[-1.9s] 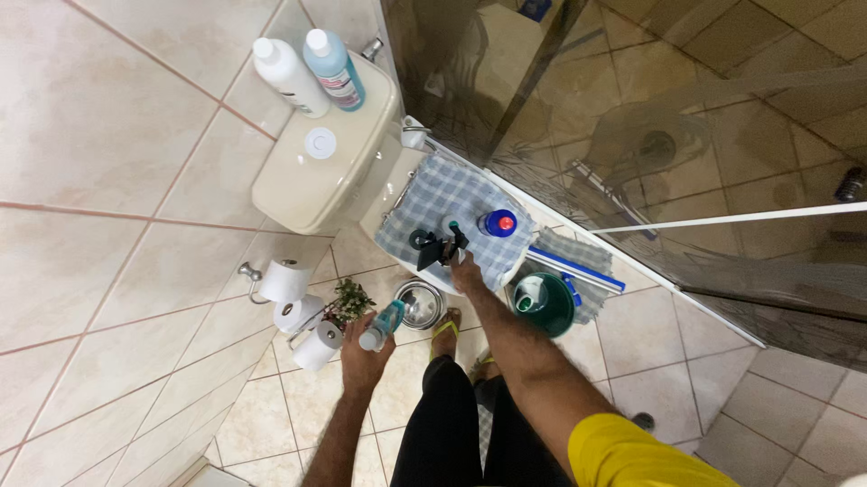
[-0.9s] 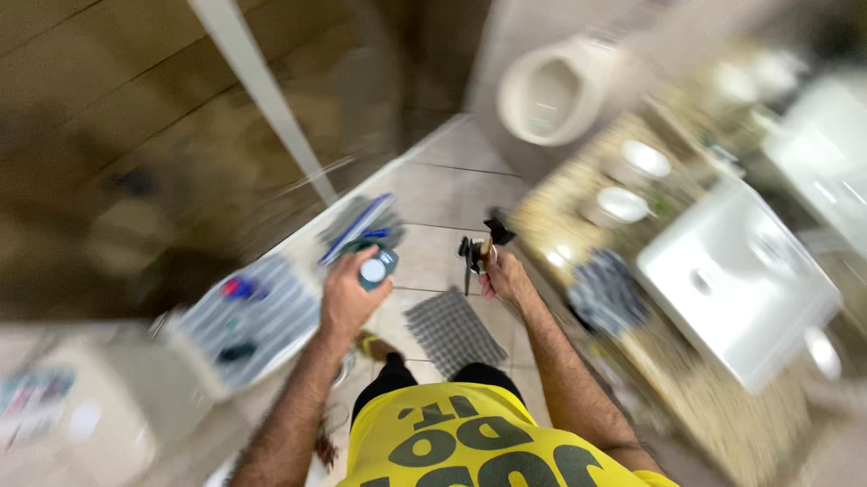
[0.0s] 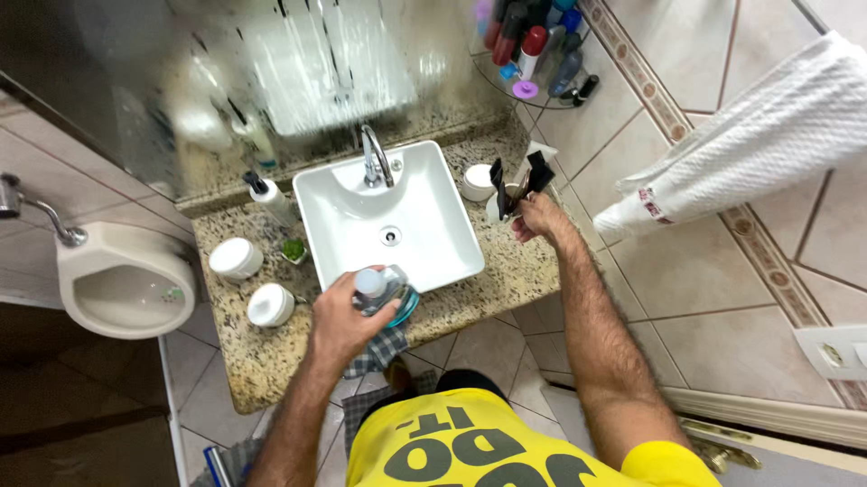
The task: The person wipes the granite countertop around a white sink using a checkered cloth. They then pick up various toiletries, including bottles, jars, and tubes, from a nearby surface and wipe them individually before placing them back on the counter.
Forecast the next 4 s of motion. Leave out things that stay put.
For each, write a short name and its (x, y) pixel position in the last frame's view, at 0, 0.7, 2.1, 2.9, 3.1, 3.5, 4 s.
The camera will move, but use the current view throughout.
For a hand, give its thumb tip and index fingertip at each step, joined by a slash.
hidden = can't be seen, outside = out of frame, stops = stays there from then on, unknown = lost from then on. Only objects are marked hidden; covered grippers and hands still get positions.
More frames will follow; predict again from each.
blue mouthwash bottle: (385, 292) (436, 155) (309, 199) (269, 312) (271, 308) (270, 300) (261, 295)
white cup with black combs and brushes: (512, 196) (482, 126) (496, 123) stops
small gray checkered cloth: (377, 349) (377, 349) (377, 349) (324, 303) (312, 312) (290, 299) (269, 295)
left hand: (393, 299)/(376, 267) (440, 194)/(423, 163) (308, 210)/(284, 201) (301, 309)/(269, 305) (304, 308)/(275, 304) (289, 309)/(259, 300) (266, 308)/(247, 284)
right hand: (518, 198)/(509, 208) (486, 121)/(483, 133) (425, 290)/(427, 292) (311, 286)/(310, 281) (296, 293)/(286, 282) (297, 314)/(288, 314) (286, 298)/(265, 293)

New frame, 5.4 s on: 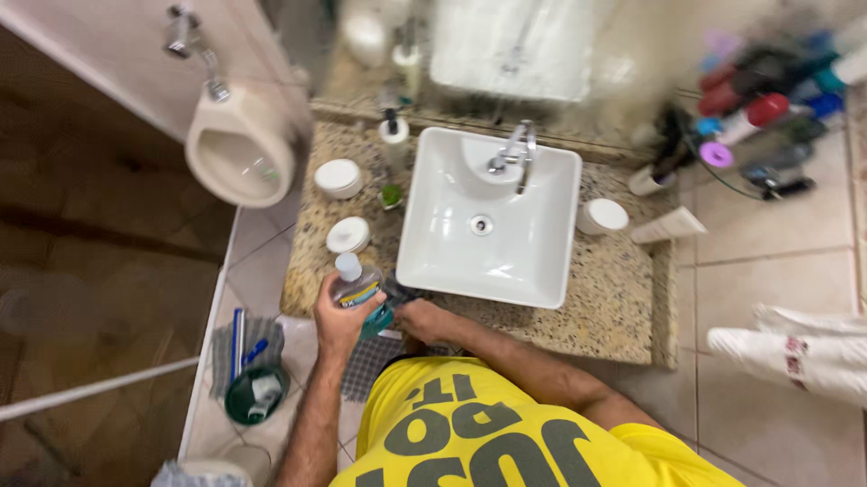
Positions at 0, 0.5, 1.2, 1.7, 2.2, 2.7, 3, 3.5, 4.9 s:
blue mouthwash bottle: (360, 294) (570, 261) (583, 160) (596, 156) stops
small gray checkered cloth: (397, 294) (441, 296) (446, 274) (414, 285) (421, 305) (297, 414) outside outside outside
left hand: (382, 298)/(354, 275) (557, 305)/(539, 243) (477, 290)/(467, 270) (447, 291)/(436, 266) (425, 318)/(400, 286) (322, 417)/(297, 408) (281, 482)/(265, 477) outside outside
right hand: (403, 327)/(381, 319) (596, 266)/(601, 242) (586, 153)/(596, 138) (599, 156)/(625, 132) (524, 281)/(528, 271) (397, 377)/(375, 356) (326, 431)/(328, 414) outside outside

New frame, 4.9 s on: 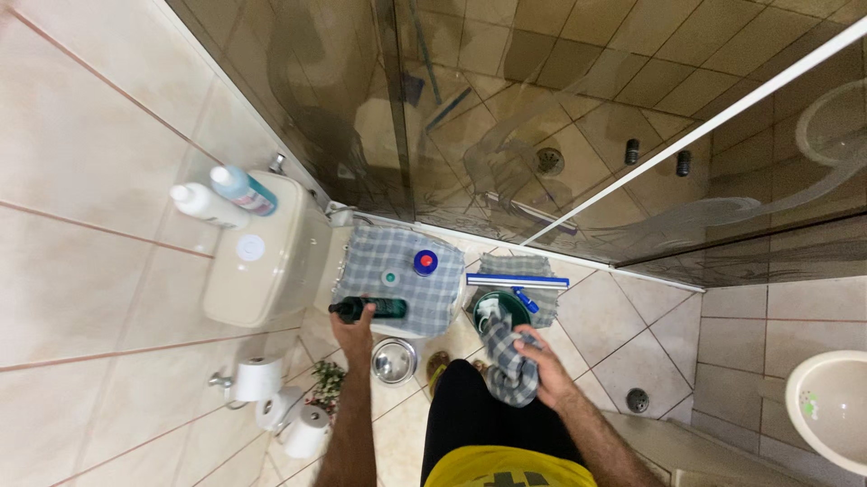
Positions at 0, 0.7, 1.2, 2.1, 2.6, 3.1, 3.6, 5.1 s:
small gray checkered cloth: (509, 363) outside outside outside outside outside outside outside
dark green pump bottle: (371, 310) (687, 444) outside outside outside outside outside hidden
left hand: (372, 303)/(352, 299) outside/(725, 431) outside outside outside outside outside outside
right hand: (517, 342)/(511, 333) outside outside outside outside outside outside outside

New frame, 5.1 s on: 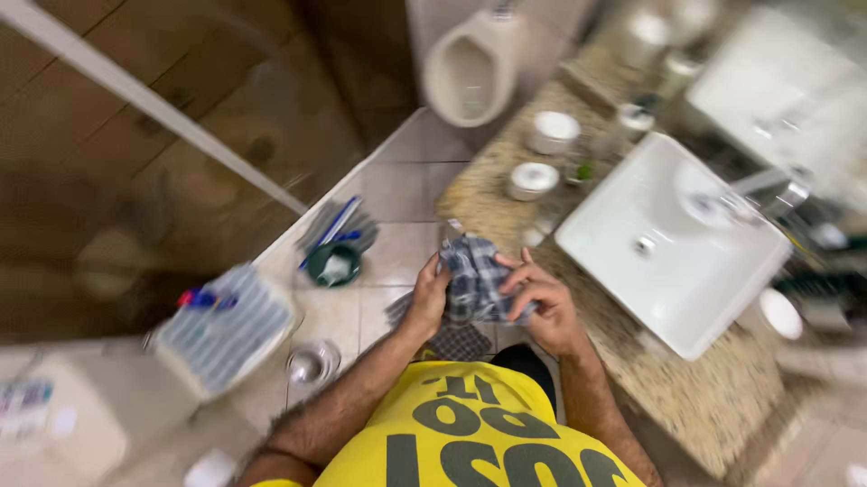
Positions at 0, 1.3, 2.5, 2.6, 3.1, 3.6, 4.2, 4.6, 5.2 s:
small gray checkered cloth: (477, 280) (264, 294) (514, 308) (565, 359) (683, 470) outside outside outside outside
small translucent bottle with teal cap: hidden hidden (444, 232) (533, 271) (856, 420) outside outside outside outside
left hand: (451, 260)/(459, 248) (229, 324)/(203, 321) (447, 250)/(438, 211) (521, 276)/(519, 236) (802, 406)/(857, 394) outside outside outside outside
right hand: (503, 312)/(510, 317) (252, 299)/(263, 273) (499, 321)/(537, 292) (543, 367)/(592, 343) (655, 472)/(716, 475) outside outside outside outside

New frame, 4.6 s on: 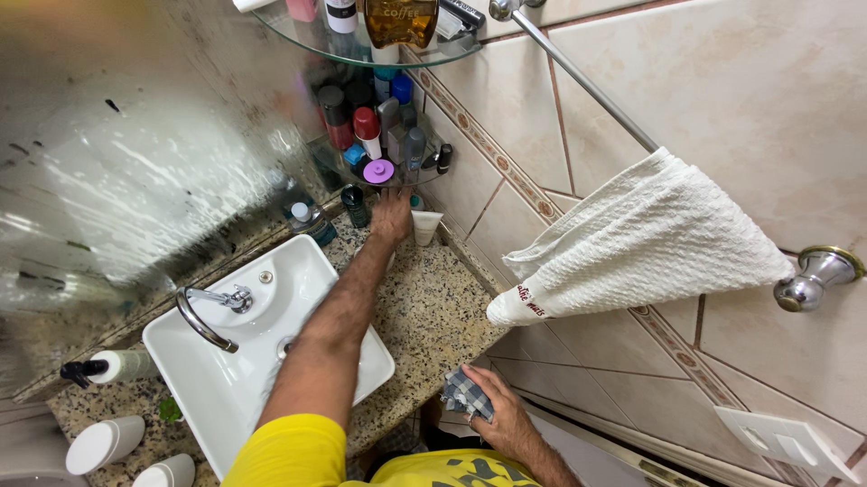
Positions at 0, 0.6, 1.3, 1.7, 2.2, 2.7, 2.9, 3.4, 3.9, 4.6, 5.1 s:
small gray checkered cloth: (466, 392) (472, 398) (456, 301) (395, 398) outside outside outside outside outside hidden hidden
left hand: (403, 221)/(405, 182) (442, 222)/(446, 214) (392, 371)/(390, 362) (374, 469)/(368, 455) outside outside outside outside outside outside outside
right hand: (472, 421)/(463, 364) (473, 426)/(468, 369) (454, 309)/(465, 283) (395, 405)/(391, 373) outside outside outside outside outside outside outside

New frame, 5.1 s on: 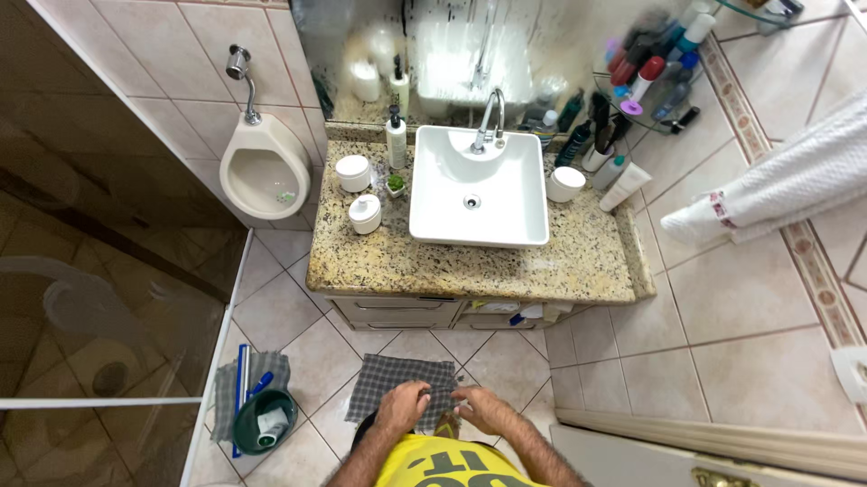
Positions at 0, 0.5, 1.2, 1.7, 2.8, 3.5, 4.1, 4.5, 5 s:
left hand: (426, 395)/(425, 385) (428, 359)/(425, 352) (442, 298)/(438, 321) (356, 241)/(402, 226) (434, 258)/(412, 213) (429, 257)/(404, 215) (431, 259)/(408, 219) stops
right hand: (456, 413)/(453, 397) (430, 363)/(429, 351) (444, 292)/(442, 316) (540, 224)/(487, 211) (469, 260)/(488, 219) (469, 261)/(487, 220) (468, 263)/(488, 221) stops

